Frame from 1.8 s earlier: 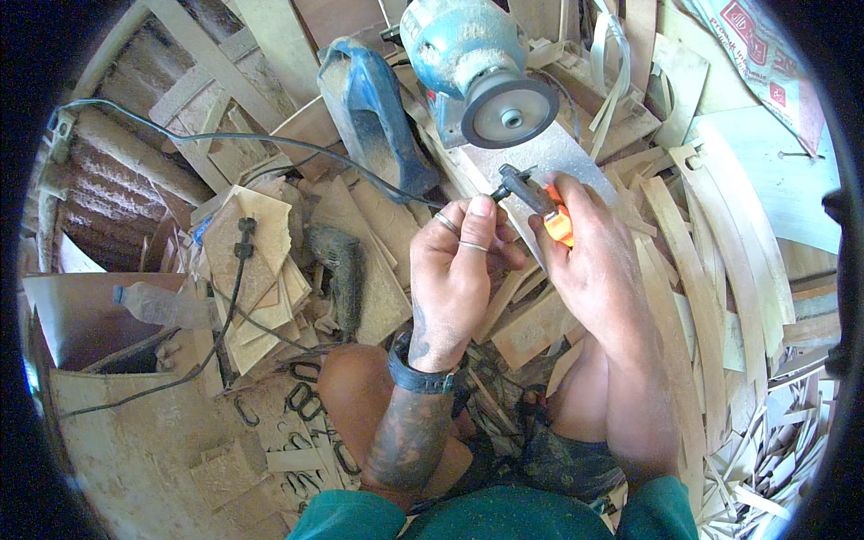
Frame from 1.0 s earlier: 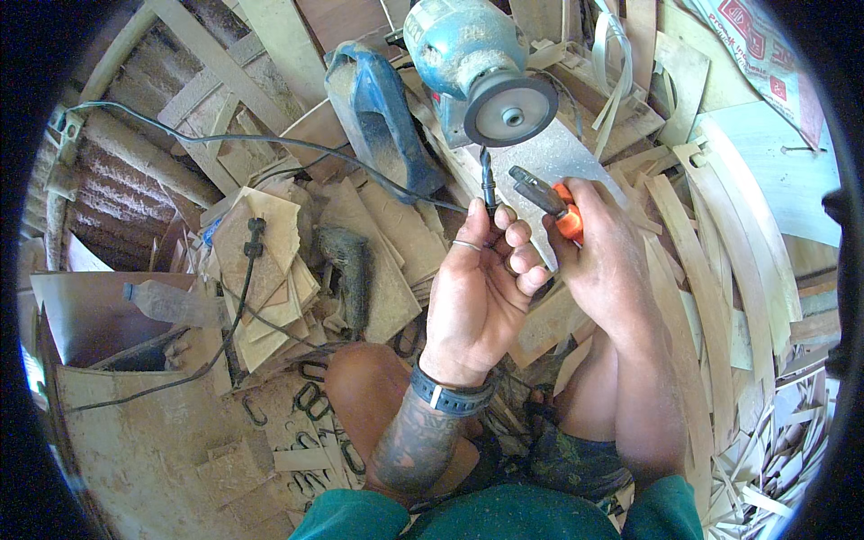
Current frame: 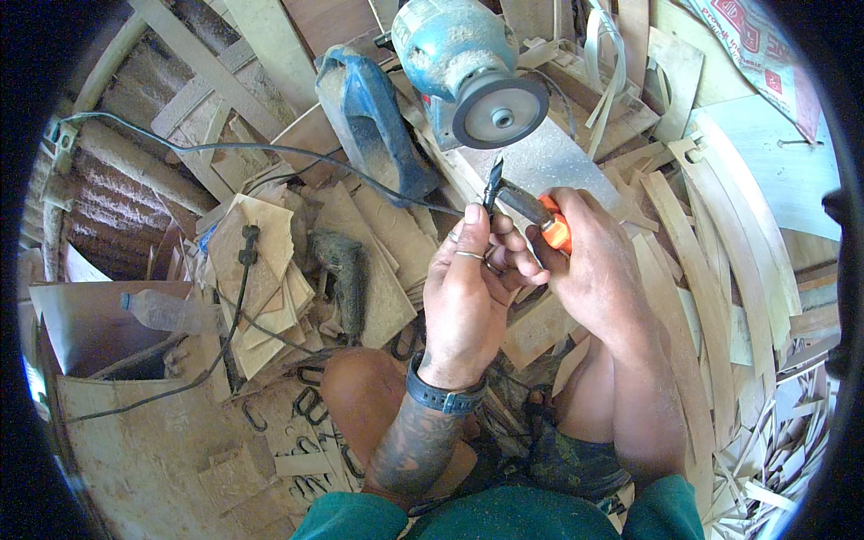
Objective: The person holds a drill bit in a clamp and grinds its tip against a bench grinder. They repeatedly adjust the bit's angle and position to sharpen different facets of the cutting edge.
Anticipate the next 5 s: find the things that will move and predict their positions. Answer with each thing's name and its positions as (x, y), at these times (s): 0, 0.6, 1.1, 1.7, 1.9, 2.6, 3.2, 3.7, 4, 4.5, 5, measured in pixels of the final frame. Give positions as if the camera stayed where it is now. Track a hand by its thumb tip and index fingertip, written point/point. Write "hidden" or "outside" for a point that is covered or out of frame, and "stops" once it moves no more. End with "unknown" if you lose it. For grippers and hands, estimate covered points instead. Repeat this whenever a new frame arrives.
dark metal drill bit: (493, 186) (492, 185) (465, 173) (469, 174) (471, 173) (475, 177) (478, 179) (480, 168) stops
orange-handled pliers: (543, 219) (532, 223) (525, 225) (532, 226) (541, 207) (524, 202) (526, 200) (518, 198) stops
left hand: (461, 212)/(505, 224) (485, 210)/(484, 209) (456, 194)/(465, 203) (442, 184)/(472, 207) (444, 184)/(476, 209) (452, 185)/(479, 212) (447, 181)/(462, 217) (466, 177)/(489, 201) (471, 179)/(486, 205) (470, 181)/(482, 197) (471, 182)/(482, 198)
right hand: (544, 238)/(554, 206) (530, 243)/(540, 228) (524, 245)/(533, 236) (527, 245)/(540, 233) (543, 227)/(555, 213) (530, 219)/(542, 208) (527, 216)/(544, 207) (522, 217)/(539, 210) (522, 218)/(536, 206) stops

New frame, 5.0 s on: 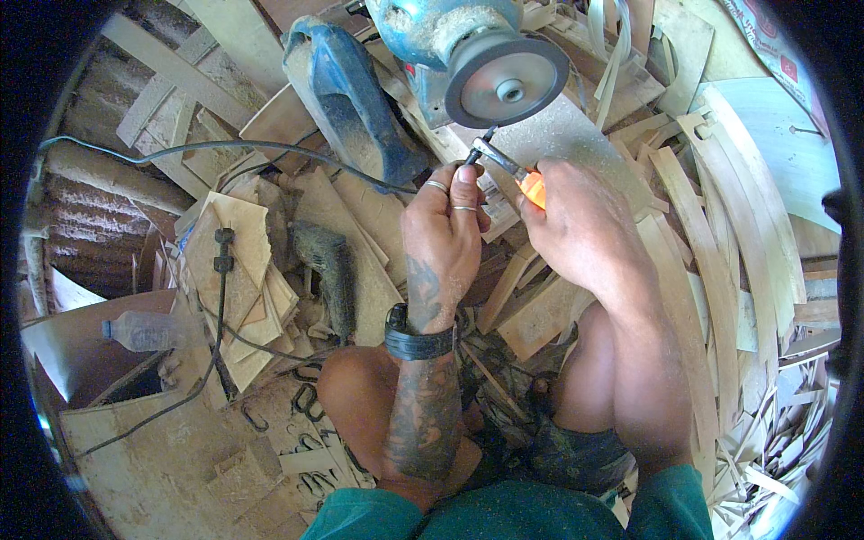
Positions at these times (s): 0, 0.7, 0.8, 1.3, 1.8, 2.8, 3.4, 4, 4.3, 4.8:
dark metal drill bit: (478, 148) (476, 156) (473, 156) (490, 159) (498, 166) (503, 174) (500, 168) (494, 176) (495, 184) (483, 180)
orange-handled pliers: (524, 178) (525, 185) (530, 191) (540, 195) (553, 207) (557, 216) (555, 211) (568, 223) (572, 229) (574, 233)
left hand: (468, 167)/(481, 185) (472, 178)/(471, 179) (469, 181)/(466, 177) (481, 186)/(486, 187) (470, 191)/(503, 217) (473, 196)/(492, 212) (501, 214)/(495, 203) (475, 221)/(502, 219) (465, 228)/(503, 225) (457, 230)/(491, 217)
right hand: (529, 203)/(544, 190) (535, 209)/(547, 195) (537, 214)/(550, 198) (544, 216)/(558, 197) (554, 223)/(563, 197) (556, 239)/(571, 213) (559, 237)/(570, 214) (560, 242)/(571, 203) (562, 243)/(572, 205) (564, 249)/(572, 207)

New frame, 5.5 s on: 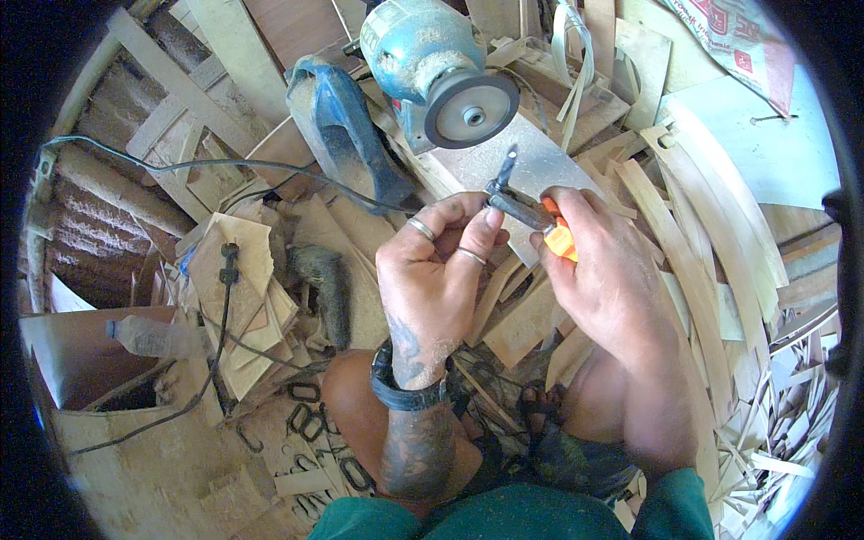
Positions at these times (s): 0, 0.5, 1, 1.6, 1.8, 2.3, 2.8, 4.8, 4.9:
dark metal drill bit: (502, 177) (489, 156) (447, 165) (437, 160) stops
orange-handled pliers: (545, 227) (532, 185) (454, 199) (437, 193) (432, 193) (438, 192) (436, 195) stops
left hand: (495, 215)/(491, 205) (479, 185)/(482, 184) (421, 178)/(422, 173) (415, 176)/(410, 169) (412, 173)/(405, 167) (416, 171)/(410, 163) (410, 176)/(407, 168) stops
right hand: (550, 243)/(560, 210) (535, 208)/(549, 188) (429, 220)/(440, 209) (417, 206)/(426, 191) (412, 207)/(421, 189) (416, 206)/(426, 191) (420, 212)/(429, 196) (431, 215)/(438, 206) (431, 215)/(439, 207)

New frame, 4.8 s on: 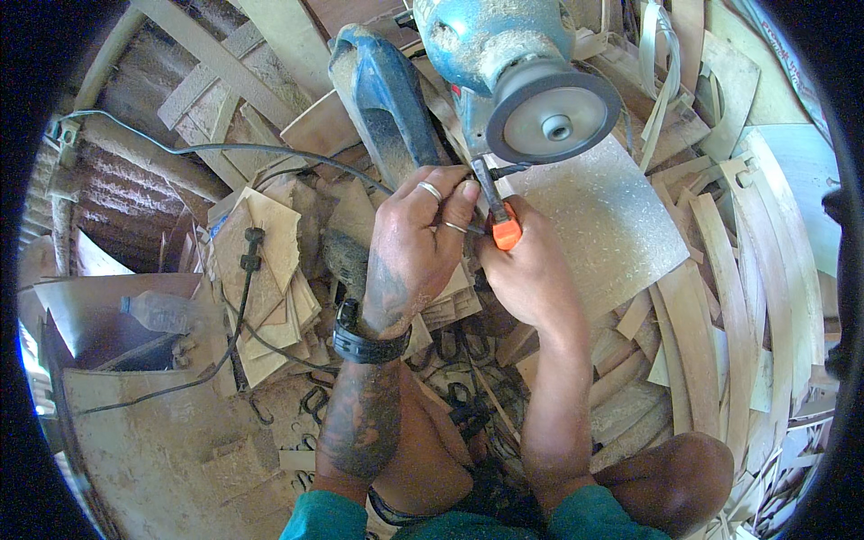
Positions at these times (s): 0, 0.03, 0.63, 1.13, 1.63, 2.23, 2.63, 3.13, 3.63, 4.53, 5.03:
dark metal drill bit: (497, 173) (497, 173) (500, 171) (497, 169) (497, 168) (494, 167) (492, 169) (491, 171) (505, 234) (487, 217) (487, 204)
orange-handled pliers: (499, 216) (500, 216) (501, 215) (499, 213) (499, 211) (496, 211) (494, 212) (494, 213) (497, 257) (488, 249) (487, 242)
left hand: (471, 188)/(468, 181) (471, 188)/(468, 181) (473, 188)/(471, 178) (472, 188)/(467, 177) (470, 186)/(465, 174) (467, 185)/(463, 173) (467, 186)/(462, 174) (467, 188)/(460, 177) (477, 266)/(455, 233) (455, 238)/(449, 223) (453, 210)/(468, 228)
right hand: (482, 237)/(493, 225) (483, 237)/(493, 226) (483, 236)/(491, 226) (485, 232)/(493, 223) (483, 233)/(490, 221) (481, 234)/(488, 220) (478, 231)/(485, 219) (481, 232)/(485, 219) (469, 258)/(475, 230) (466, 264)/(474, 226) (475, 253)/(477, 240)

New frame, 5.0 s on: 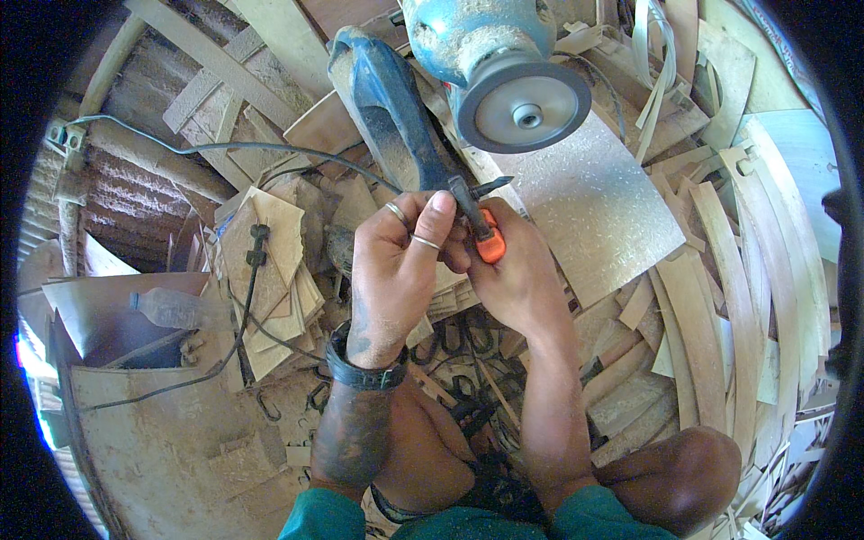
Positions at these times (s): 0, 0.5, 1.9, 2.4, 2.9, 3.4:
dark metal drill bit: (478, 190) (477, 175) (487, 161) stops
orange-handled pliers: (482, 229) (479, 220) (482, 201) stops
left hand: (444, 197)/(460, 215) (446, 179)/(457, 198) (457, 168)/(457, 173) stops
right hand: (471, 241)/(472, 229) (455, 242)/(475, 227) (460, 211)/(464, 197) (462, 210)/(464, 198) stops

